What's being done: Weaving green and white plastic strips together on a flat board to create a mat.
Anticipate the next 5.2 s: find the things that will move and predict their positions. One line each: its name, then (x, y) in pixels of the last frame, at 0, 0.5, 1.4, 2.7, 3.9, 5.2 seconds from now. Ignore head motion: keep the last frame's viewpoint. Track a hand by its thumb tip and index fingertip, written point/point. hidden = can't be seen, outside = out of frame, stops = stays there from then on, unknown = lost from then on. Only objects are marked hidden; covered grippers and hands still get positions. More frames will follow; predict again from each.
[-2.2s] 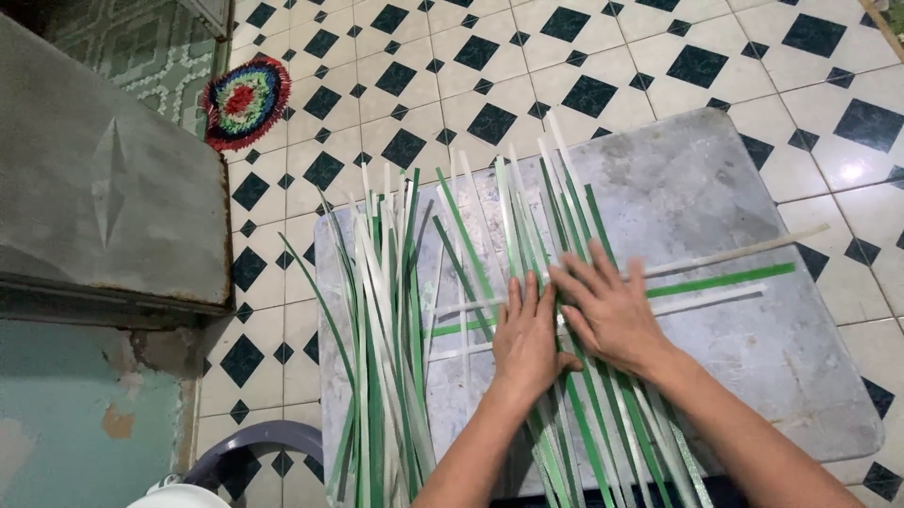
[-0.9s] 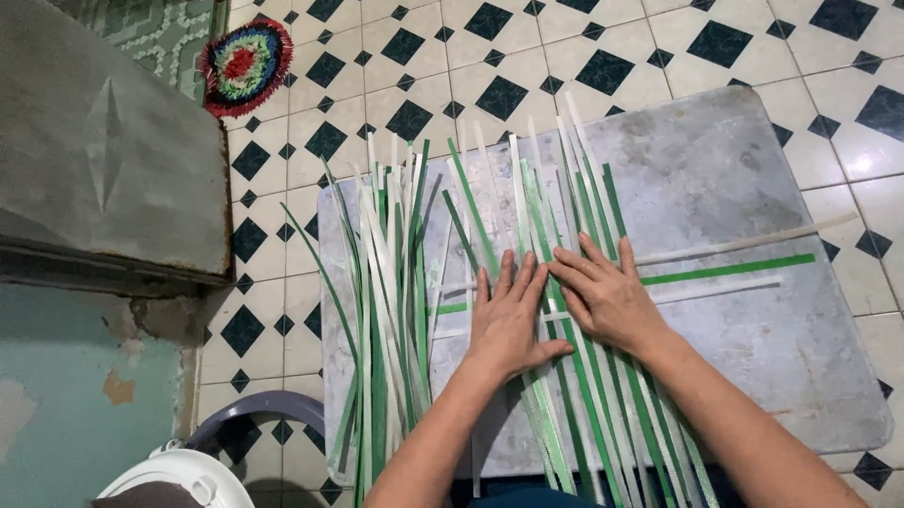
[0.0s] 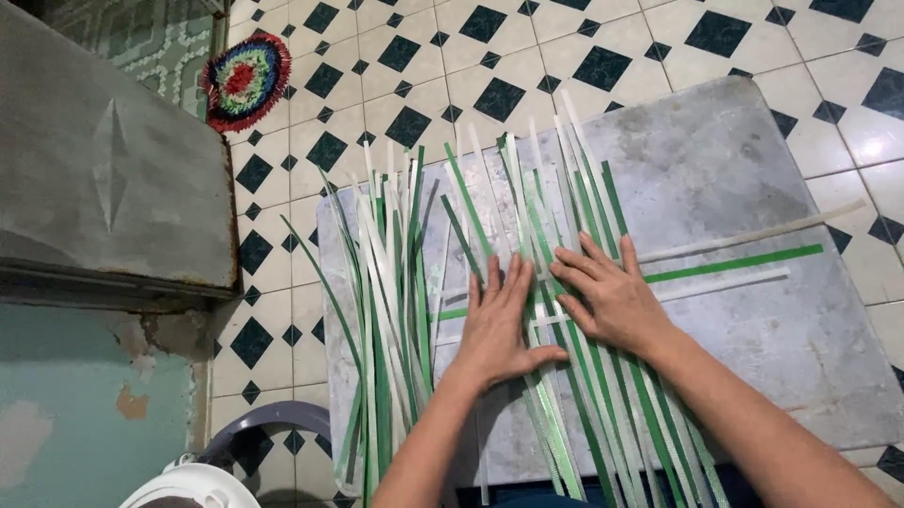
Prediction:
left hand: (575, 358)/(532, 262) (569, 360)/(528, 270) (569, 366)/(526, 270) (563, 371)/(525, 267) (516, 371)/(473, 265) (545, 355)/(505, 264)
right hand: (557, 297)/(546, 267) (557, 297)/(548, 268) (557, 305)/(533, 288) stops

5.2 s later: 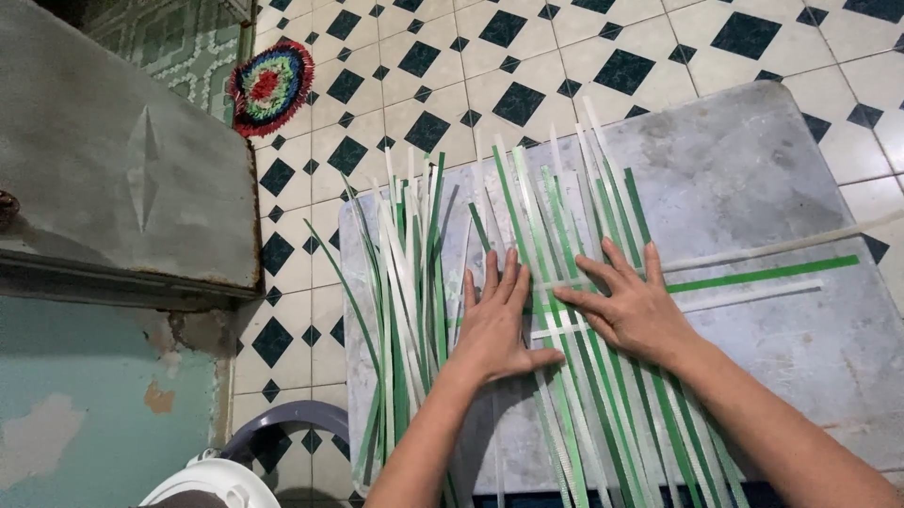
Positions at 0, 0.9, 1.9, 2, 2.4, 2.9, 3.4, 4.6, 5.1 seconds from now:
left hand: (566, 362)/(526, 269) (567, 365)/(536, 265) (540, 356)/(510, 276) (545, 356)/(517, 274) (543, 355)/(506, 268) (542, 361)/(513, 272) (504, 360)/(485, 273) (549, 364)/(515, 272) (534, 329)/(522, 290)
right hand: (581, 312)/(554, 297) (561, 341)/(538, 319) (557, 339)/(539, 319) (557, 339)/(538, 318) (557, 340)/(533, 324) stops

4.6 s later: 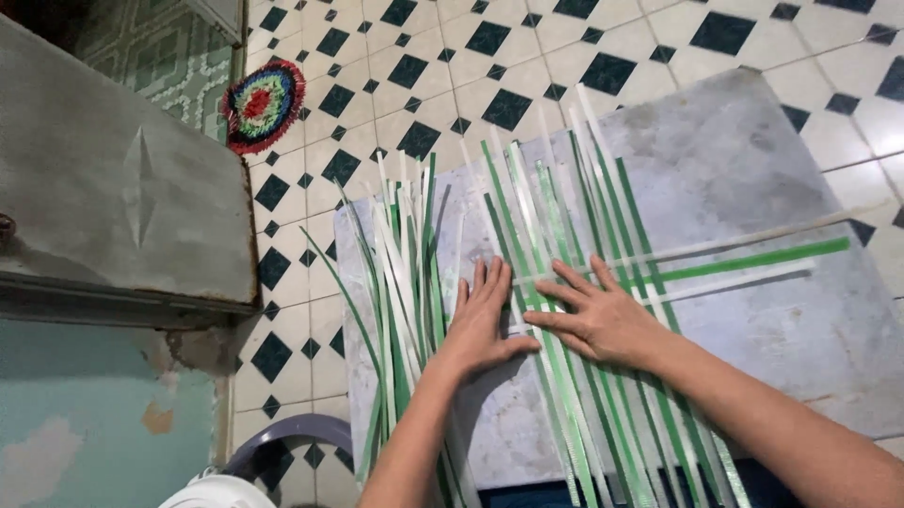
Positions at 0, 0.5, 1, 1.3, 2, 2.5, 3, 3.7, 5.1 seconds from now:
long off-white plastic strip: (664, 255) (664, 255) (664, 255) (664, 255) (664, 255) (664, 255) (664, 255) (664, 255) (610, 255)
left hand: (546, 354)/(508, 266) (529, 321)/(516, 284) (526, 318)/(522, 283) (528, 317)/(524, 282) (520, 315)/(517, 281) (640, 330)/(591, 257) (634, 323)/(579, 262) (628, 323)/(577, 265) (637, 323)/(592, 256)
right hand: (552, 333)/(526, 321) (551, 335)/(525, 322) (551, 335)/(532, 321) (557, 329)/(533, 311) (641, 288)/(658, 246) (637, 288)/(656, 247) (640, 286)/(653, 245) (632, 281)/(629, 246) (660, 234)/(659, 235)

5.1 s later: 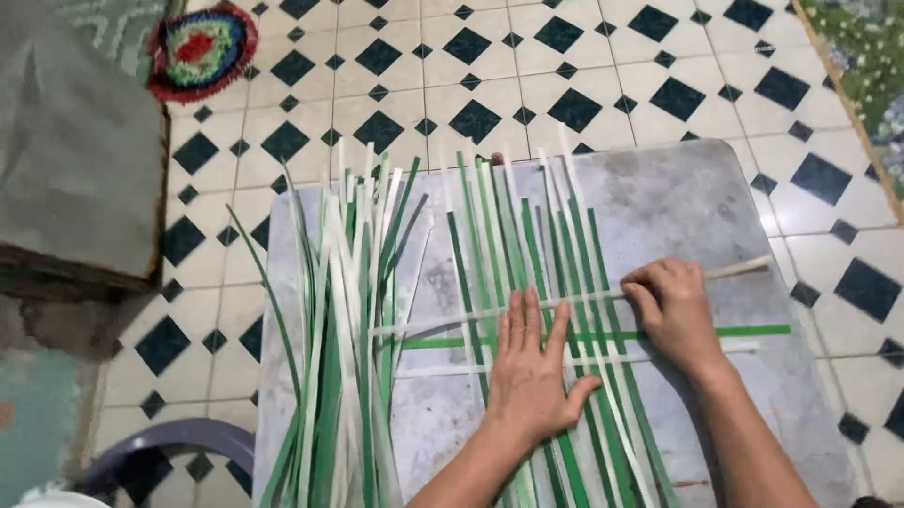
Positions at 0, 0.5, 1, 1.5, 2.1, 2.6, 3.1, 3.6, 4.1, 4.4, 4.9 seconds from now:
long off-white plastic strip: (576, 299) (579, 303) (582, 307) (585, 310) (597, 304) stops
left hand: (600, 379)/(565, 301) (608, 372)/(559, 301) (611, 369)/(562, 306) (611, 369)/(561, 305) (553, 361)/(494, 288) (552, 367)/(496, 301) (540, 349)/(517, 297) (542, 343)/(510, 304) (546, 352)/(513, 313) (518, 363)/(497, 312) (516, 363)/(494, 312)
right hand: (629, 286)/(626, 286) (622, 291)/(625, 296) (623, 296)/(626, 298) (624, 302)/(625, 302) (630, 300)/(629, 302) (629, 304)/(631, 308) (549, 346)/(551, 299) (552, 341)/(552, 305) (564, 341)/(559, 307) (654, 367)/(650, 298) (656, 353)/(656, 294)

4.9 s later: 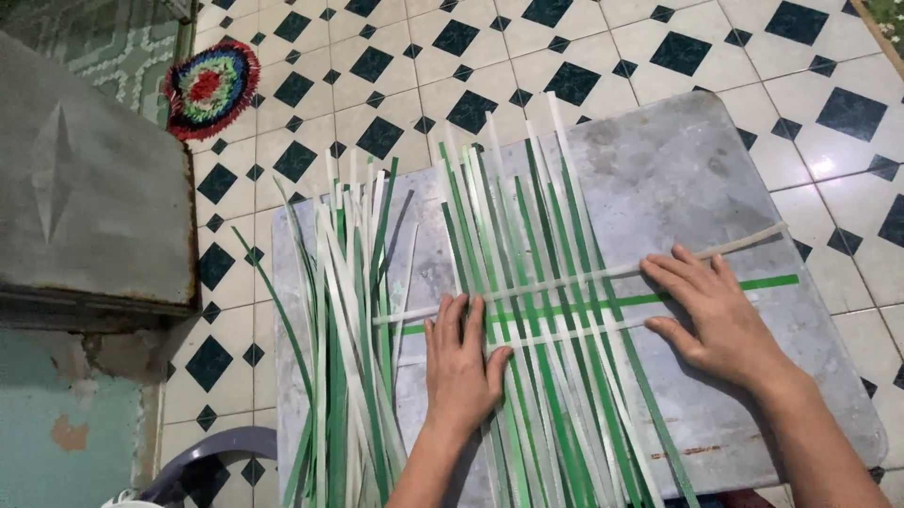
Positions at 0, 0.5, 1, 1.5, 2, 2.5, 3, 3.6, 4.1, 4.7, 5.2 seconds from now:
translucent white plastic strip: hidden hidden hidden (339, 392) (325, 395) (393, 352) hidden hidden hidden hidden hidden
dark green plastic strip: hidden hidden hidden hidden hidden hidden hidden hidden (394, 316) (690, 169) (687, 189)
left hand: (507, 346)/(479, 299) (416, 372)/(396, 352) (381, 395)/(351, 388) (342, 398)/(339, 402) (321, 401)/(325, 393) (390, 367)/(399, 363) (359, 387)/(340, 379) (351, 382)/(348, 392) (394, 340)/(387, 343) (605, 195)/(595, 172) (591, 216)/(587, 173)
right hand: (648, 322)/(642, 262) (647, 351)/(637, 322) (524, 418)/(504, 340) (529, 419)/(508, 344) (519, 421)/(503, 345) (513, 429)/(498, 354) (520, 425)/(501, 350) (516, 428)/(501, 356) (520, 419)/(512, 347) (698, 180)/(685, 155) (669, 187)/(660, 181)

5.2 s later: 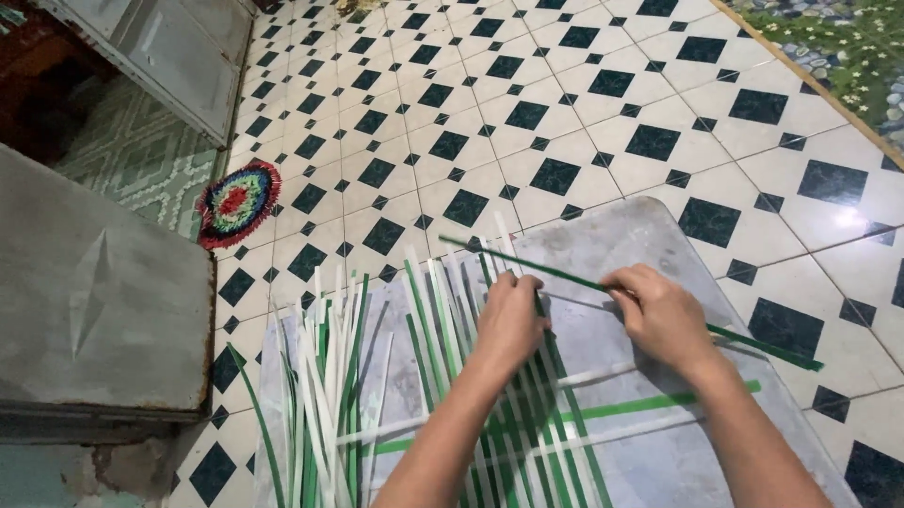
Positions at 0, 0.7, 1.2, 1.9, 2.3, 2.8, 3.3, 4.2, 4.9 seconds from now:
dark green plastic strip: (629, 296) (634, 316) (629, 302) (646, 317) (654, 315) (662, 329) (664, 330) (645, 312) (642, 307)
left hand: (543, 326)/(535, 285) (499, 261)/(505, 255) (497, 267)/(499, 262) (504, 282)/(505, 265) (481, 292)/(491, 284) (481, 290)/(495, 284) (486, 308)/(496, 302) (473, 265)/(472, 251) (461, 286)/(487, 249)
right hand: (611, 295)/(603, 289) (594, 315)/(584, 313) (601, 299)/(578, 282) (600, 304)/(577, 300) (585, 315)/(570, 294) (594, 314)/(570, 304) (596, 310)/(579, 303) (600, 314)/(583, 305) (614, 306)/(598, 301)

